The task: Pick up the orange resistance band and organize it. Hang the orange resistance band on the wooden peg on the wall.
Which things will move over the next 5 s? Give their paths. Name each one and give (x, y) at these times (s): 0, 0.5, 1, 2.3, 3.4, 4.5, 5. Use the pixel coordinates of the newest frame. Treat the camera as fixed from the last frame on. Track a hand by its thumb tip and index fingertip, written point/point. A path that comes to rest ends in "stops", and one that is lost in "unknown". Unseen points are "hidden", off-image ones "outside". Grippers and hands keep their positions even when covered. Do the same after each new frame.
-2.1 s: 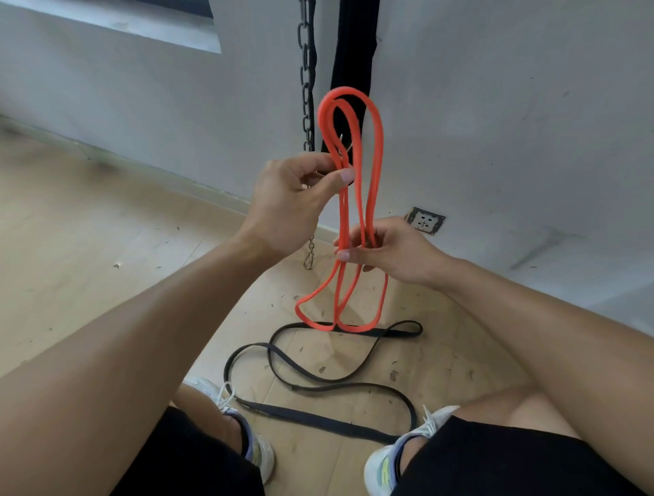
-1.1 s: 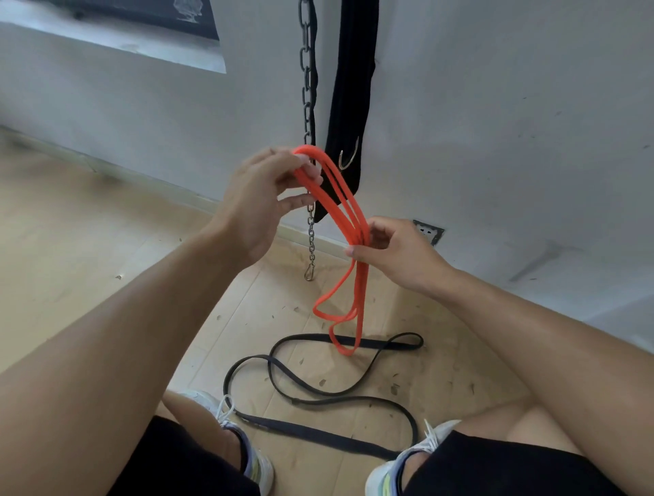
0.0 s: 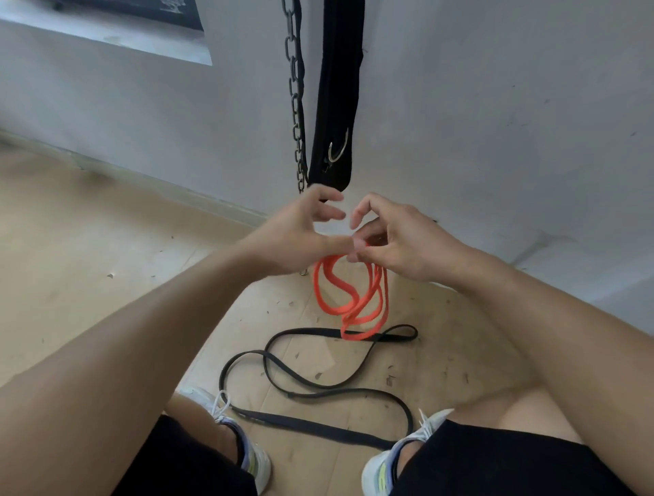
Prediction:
orange resistance band: (353, 291) (350, 232) (340, 235) (337, 232) (346, 196) hidden hidden
left hand: (365, 245)/(347, 204) (362, 243)/(341, 234) (357, 247)/(338, 238) (335, 234)/(326, 235) (348, 206)/(341, 195) outside unknown
right hand: (345, 255)/(353, 230) (350, 255)/(368, 228) (338, 258)/(345, 243) (345, 249)/(342, 242) (362, 221)/(371, 197) outside unknown

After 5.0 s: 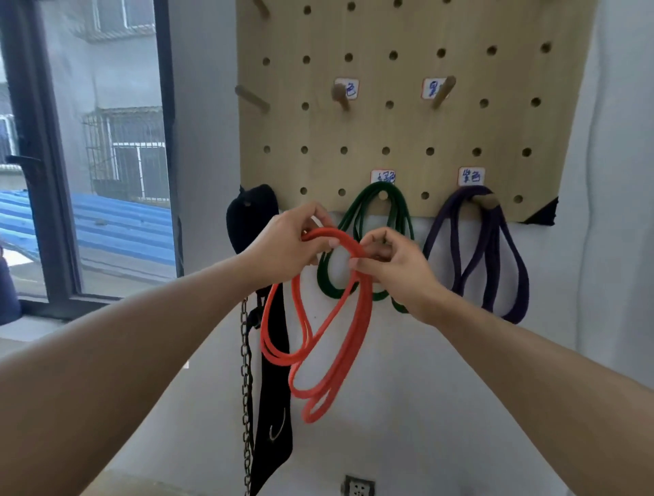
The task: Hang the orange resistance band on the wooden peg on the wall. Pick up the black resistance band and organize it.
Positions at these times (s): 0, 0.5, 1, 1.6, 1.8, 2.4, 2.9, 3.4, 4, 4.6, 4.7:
orange resistance band: (342, 240) (341, 125) (336, 128) (336, 160) (340, 165) (344, 164) (340, 162) (338, 165) hidden hidden hidden
left hand: (338, 236)/(333, 229) (332, 135)/(329, 132) (308, 87)/(309, 72) (315, 109)/(318, 105) (313, 115)/(320, 114) (312, 120)/(321, 121) (325, 130)/(321, 111) (296, 260)/(290, 251) outside outside outside
right hand: (353, 261)/(360, 249) (355, 133)/(359, 120) (342, 81)/(348, 68) (344, 106)/(352, 96) (345, 103)/(351, 93) (363, 98)/(361, 91) (353, 103)/(346, 99) (298, 235)/(303, 216) outside outside outside

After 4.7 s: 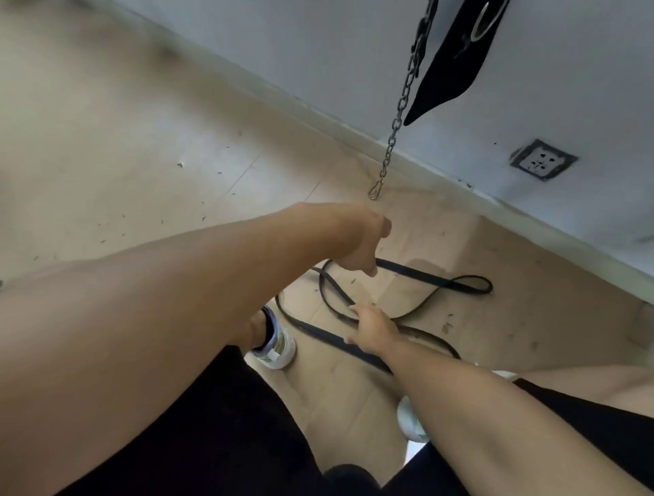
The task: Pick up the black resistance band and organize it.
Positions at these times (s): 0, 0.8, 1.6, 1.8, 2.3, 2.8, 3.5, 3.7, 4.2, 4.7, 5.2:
black resistance band: (353, 312) (358, 319) (462, 158) (447, 119) (442, 53) (429, 84) (459, 49) (475, 44) (487, 42) (464, 59) (456, 66)
left hand: (381, 264)/(386, 223) (373, 264)/(376, 229) (450, 119)/(442, 92) (451, 131)/(432, 87) (405, 112)/(383, 102) (426, 111)/(410, 93) (440, 132)/(432, 120) (434, 126)/(426, 115) (443, 88)/(437, 69) (446, 83)/(446, 58) (462, 86)/(455, 66)
right hand: (345, 339)/(352, 309) (354, 334)/(356, 323) outside outside outside/(615, 14) (470, 174)/(467, 160) (500, 18)/(493, 19) outside/(547, 5) (498, 93)/(519, 96) (475, 136)/(480, 120) (444, 152)/(441, 140)

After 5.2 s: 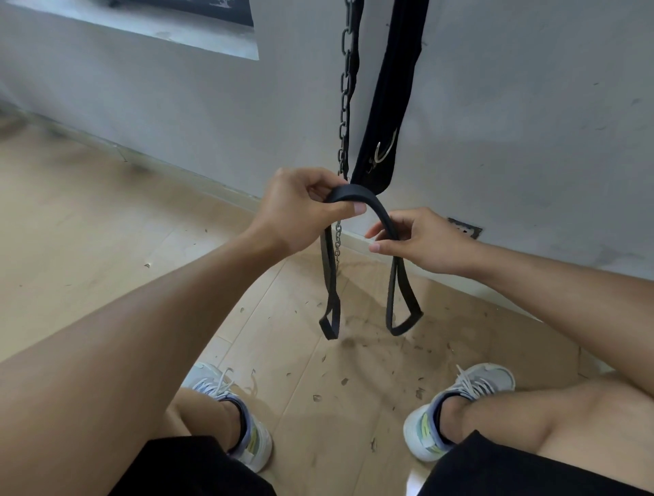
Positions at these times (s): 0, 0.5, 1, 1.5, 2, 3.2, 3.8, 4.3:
black resistance band: (358, 194) (350, 223) (341, 248) (350, 234) (365, 219) (334, 195) (308, 188) (314, 202)
left hand: (364, 207)/(356, 195) (376, 227)/(355, 195) (348, 201)/(321, 184) (311, 215)/(305, 218) (392, 217)/(367, 235) (328, 167)/(320, 188) (282, 160)/(276, 184) (300, 173)/(293, 190)
right hand: (368, 245)/(365, 237) (368, 262)/(381, 240) (345, 297)/(361, 288) (371, 254)/(369, 249) (378, 247)/(367, 242) (390, 275)/(383, 285) (429, 288)/(424, 284) (457, 246)/(451, 241)

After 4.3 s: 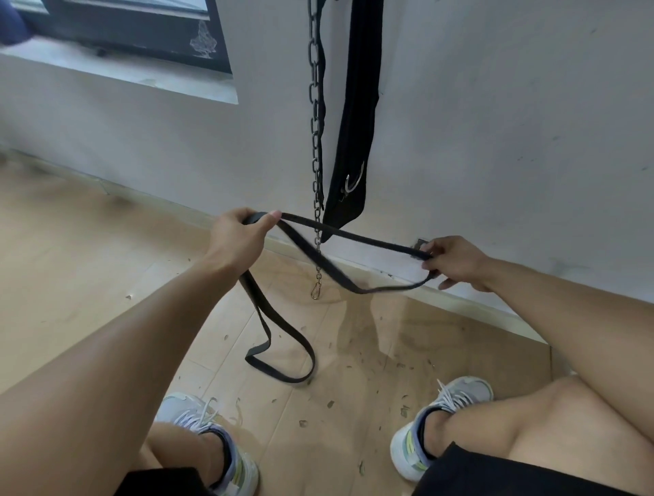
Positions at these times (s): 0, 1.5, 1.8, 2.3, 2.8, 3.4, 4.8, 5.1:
black resistance band: (291, 230) (305, 216) (328, 223) (327, 214) (328, 243) (324, 255) (329, 283) (326, 282)
left hand: (276, 205)/(271, 220) (307, 257)/(299, 253) (315, 243)/(312, 231) (326, 221)/(324, 214) (324, 217)/(322, 208) (304, 198)/(300, 195) (338, 302)/(328, 278) (333, 300)/(324, 279)
right hand: (425, 265)/(419, 261) (386, 207)/(383, 202) (377, 288)/(384, 278) (343, 284)/(330, 269) (305, 303)/(295, 282) (314, 271)/(307, 268) (334, 304)/(337, 275) (333, 305)/(336, 279)

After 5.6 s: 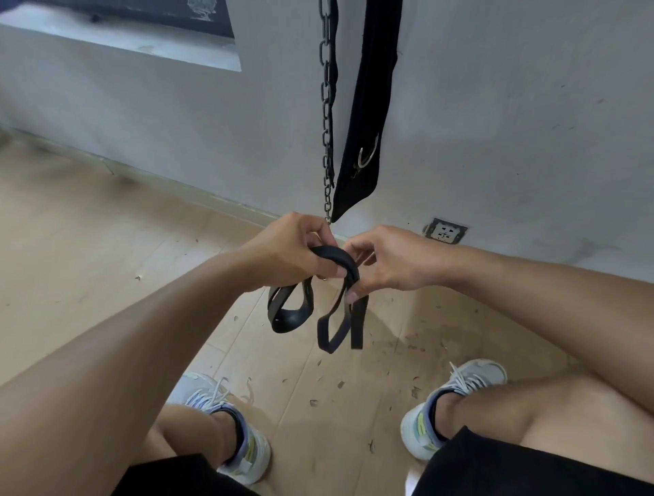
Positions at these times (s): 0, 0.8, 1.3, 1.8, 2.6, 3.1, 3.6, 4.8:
black resistance band: (335, 260) (330, 265) (332, 257) (319, 233) (304, 231) (304, 229) (329, 287) (340, 271)
left hand: (344, 274)/(332, 259) (347, 290)/(332, 268) (342, 272)/(326, 257) (334, 238)/(319, 233) (305, 227)/(288, 228) (300, 224)/(282, 225) (339, 270)/(318, 235) (320, 183)/(331, 190)
right hand: (344, 298)/(339, 275) (346, 290)/(344, 266) (343, 290)/(338, 264) (358, 254)/(343, 259) (427, 240)/(423, 233) (419, 263)/(421, 257) (391, 200)/(390, 185) (337, 260)/(326, 242)

